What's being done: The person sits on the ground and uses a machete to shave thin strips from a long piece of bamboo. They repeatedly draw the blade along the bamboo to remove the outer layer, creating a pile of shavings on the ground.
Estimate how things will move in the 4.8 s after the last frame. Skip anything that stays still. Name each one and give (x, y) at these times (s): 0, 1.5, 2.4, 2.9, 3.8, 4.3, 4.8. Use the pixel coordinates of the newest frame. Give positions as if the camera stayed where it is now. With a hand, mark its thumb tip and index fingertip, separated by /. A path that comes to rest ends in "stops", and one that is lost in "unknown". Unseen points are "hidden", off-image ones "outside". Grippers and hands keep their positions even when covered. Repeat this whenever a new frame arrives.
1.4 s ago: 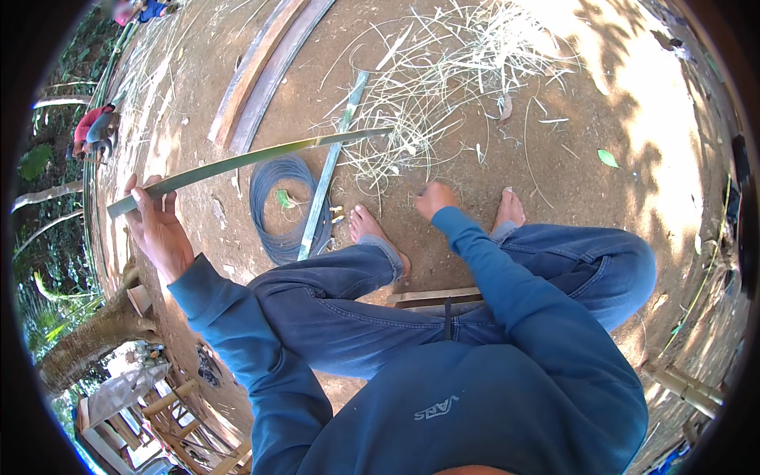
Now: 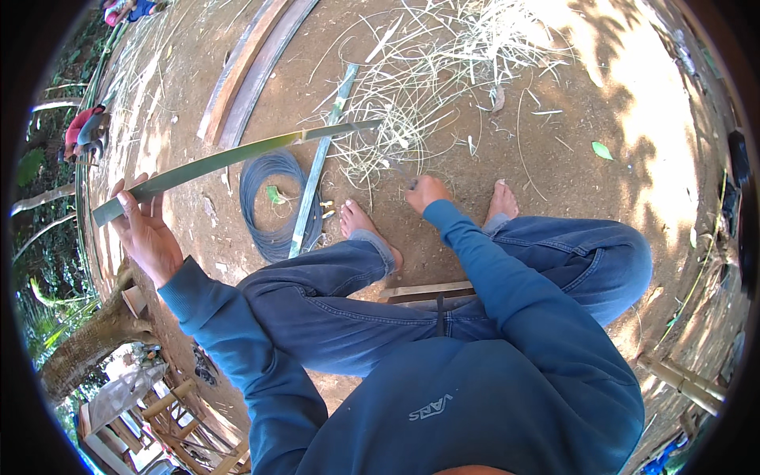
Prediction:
machete with wooden handle: (395, 169) (312, 149) (374, 163) (389, 161) (304, 156) (313, 153) (350, 150)
left hand: (121, 196)/(121, 182) (125, 196)/(122, 179) (125, 199)/(122, 184) (138, 185)/(106, 180) (146, 177)/(151, 171) stops
right hand: (409, 191)/(416, 186) (364, 194)/(372, 191) (395, 188)/(401, 183) (398, 187)/(406, 184) (358, 201)/(369, 195) (366, 198)/(374, 191) (394, 194)/(402, 188)

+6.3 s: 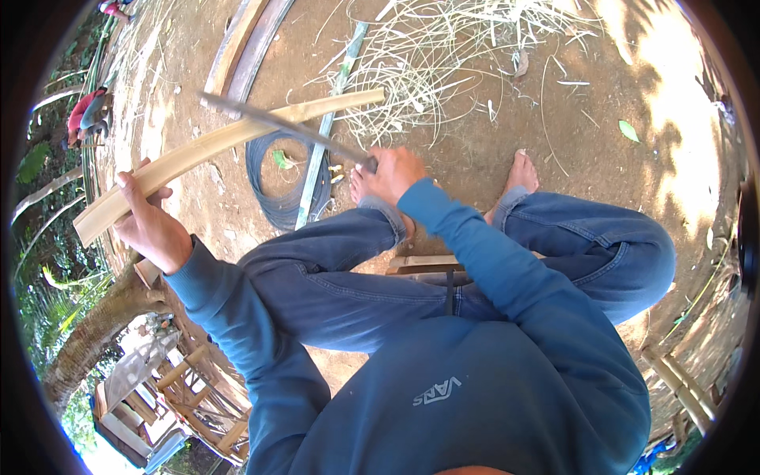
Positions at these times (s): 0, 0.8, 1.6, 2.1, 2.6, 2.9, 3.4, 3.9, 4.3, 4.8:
green and pale bamboo slat: (235, 133) (234, 134) (247, 147) (244, 145) (242, 148) (246, 142) (246, 145) (243, 146) (241, 142) (237, 136)
machete with wooden handle: (299, 132) (415, 128) (321, 136) (318, 136) (375, 120) (423, 127) (331, 128) (354, 122) (414, 126) (284, 146)
left hand: (122, 175)/(137, 166) (121, 177)/(131, 169) (83, 234)/(121, 229) (83, 229)/(119, 229) (84, 233)/(120, 230) (85, 231)/(121, 226) (88, 229)/(118, 221) (91, 230)/(118, 219) (89, 240)/(112, 199) (89, 259)/(112, 192)
right hand: (368, 170)/(378, 163) (442, 165)/(450, 162) (377, 171)/(381, 165) (373, 171)/(385, 164) (422, 157)/(427, 152) (448, 160)/(456, 159) (378, 167)/(386, 164) (407, 159)/(412, 154) (439, 160)/(446, 158) (352, 181)/(360, 173)

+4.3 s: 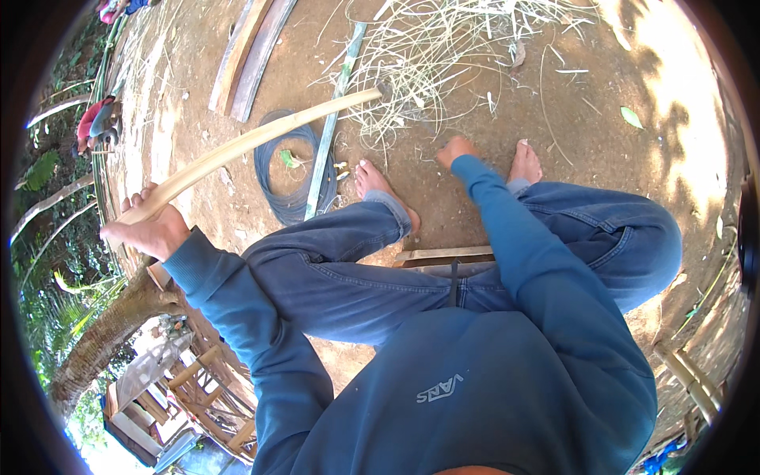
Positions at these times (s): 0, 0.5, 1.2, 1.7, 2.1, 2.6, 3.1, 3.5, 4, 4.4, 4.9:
green and pale bamboo slat: (247, 140) (243, 134) (250, 141) (250, 140) (241, 143) (228, 150) (161, 138) (244, 14) (379, 95) (247, 62) (189, 52)
machete with wooden handle: (416, 121) (286, 141) (316, 127) (336, 122) (415, 122) (418, 104) (431, 112) (431, 112) (431, 112) (431, 112) (428, 104)
left hand: (102, 232)/(125, 195) (102, 249)/(125, 187) (109, 253)/(130, 211) stops
right hand: (443, 154)/(450, 152) (355, 175)/(363, 167) (380, 164)/(386, 158) (398, 159)/(403, 154) (444, 157)/(450, 154) (441, 146)/(454, 138) (365, 154)/(369, 117) (368, 135)/(384, 136) (385, 103)/(394, 122) (416, 92)/(416, 103) (460, 162)/(471, 139)

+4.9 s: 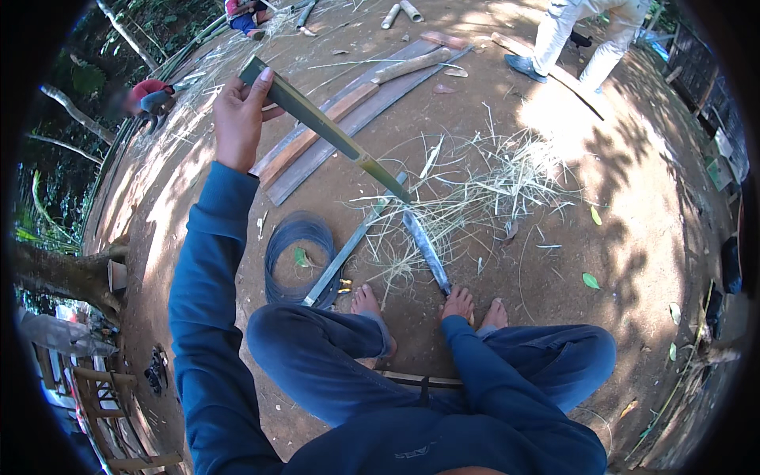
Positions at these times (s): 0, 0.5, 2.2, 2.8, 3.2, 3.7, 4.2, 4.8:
green and pale bamboo slat: (335, 135) (335, 159) (335, 244) (333, 240) (333, 240) (335, 238) stops
machete with wooden handle: (430, 255) (423, 259) (370, 235) (353, 243) (351, 245) (368, 242) (353, 253) (369, 248)
left hand: (270, 71)/(270, 78) (257, 61)/(263, 63) (222, 256)/(222, 238) (205, 246)/(213, 225) (206, 246)/(216, 226) (205, 245)/(217, 223) (208, 241)/(220, 217) (203, 238)/(215, 212)
right hand: (441, 308)/(455, 291) (428, 300)/(442, 298) (407, 294)/(413, 295) (404, 300)/(410, 298) (404, 304)/(410, 301) (412, 301)/(417, 298) (414, 306)/(420, 304) (417, 303)/(425, 300)

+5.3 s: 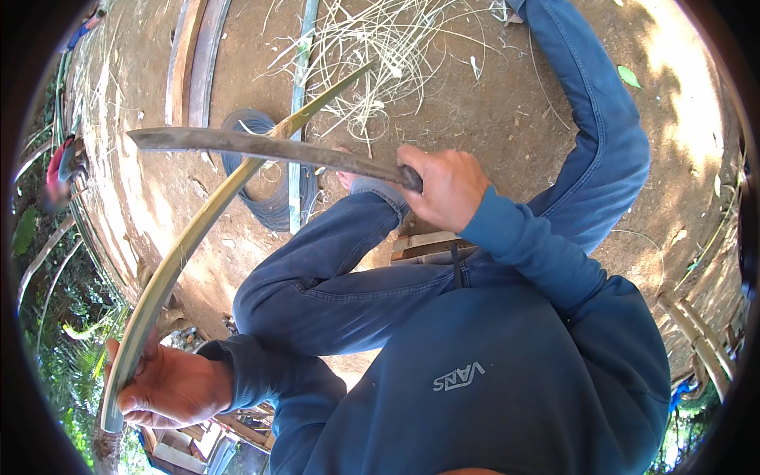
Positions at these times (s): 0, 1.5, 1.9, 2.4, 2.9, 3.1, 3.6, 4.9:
green and pale bamboo slat: (230, 188) (108, 227) (174, 318) (148, 401) (219, 172) (220, 195) (192, 238) (193, 261)
machete with wooden handle: (289, 151) (307, 92) (264, 158) (166, 137) (131, 4) (114, 29) (62, 111) (65, 149)
right hand: (410, 175)/(416, 168) (399, 192)/(421, 189) (375, 204)/(393, 196) (316, 252)/(308, 192) (274, 199)/(290, 141) (277, 216)/(289, 149) (239, 257)/(250, 175) (247, 255)/(253, 189)

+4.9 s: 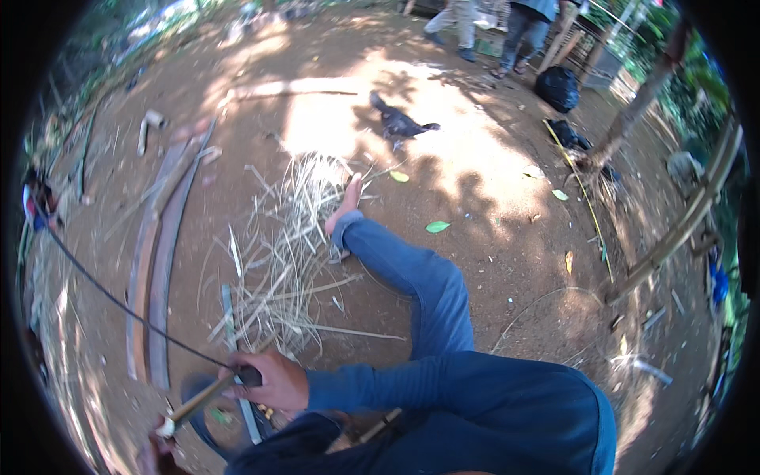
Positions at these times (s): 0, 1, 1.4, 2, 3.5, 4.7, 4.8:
green and pale bamboo slat: (202, 398) (228, 396) (227, 399) (220, 394) (210, 402) (221, 413) (223, 410)
machete with wooden handle: (140, 319) (235, 381) (244, 389) (306, 334) (264, 367) (246, 439) (246, 424)
left hand: outside/(139, 426) outside outside outside (133, 474)/(142, 467) outside outside
right hand: (230, 392)/(229, 369) (302, 393)/(301, 387) (311, 391)/(317, 387) (339, 344)/(345, 339) (320, 373)/(322, 371) (315, 421)/(315, 412) (313, 412)/(314, 403)

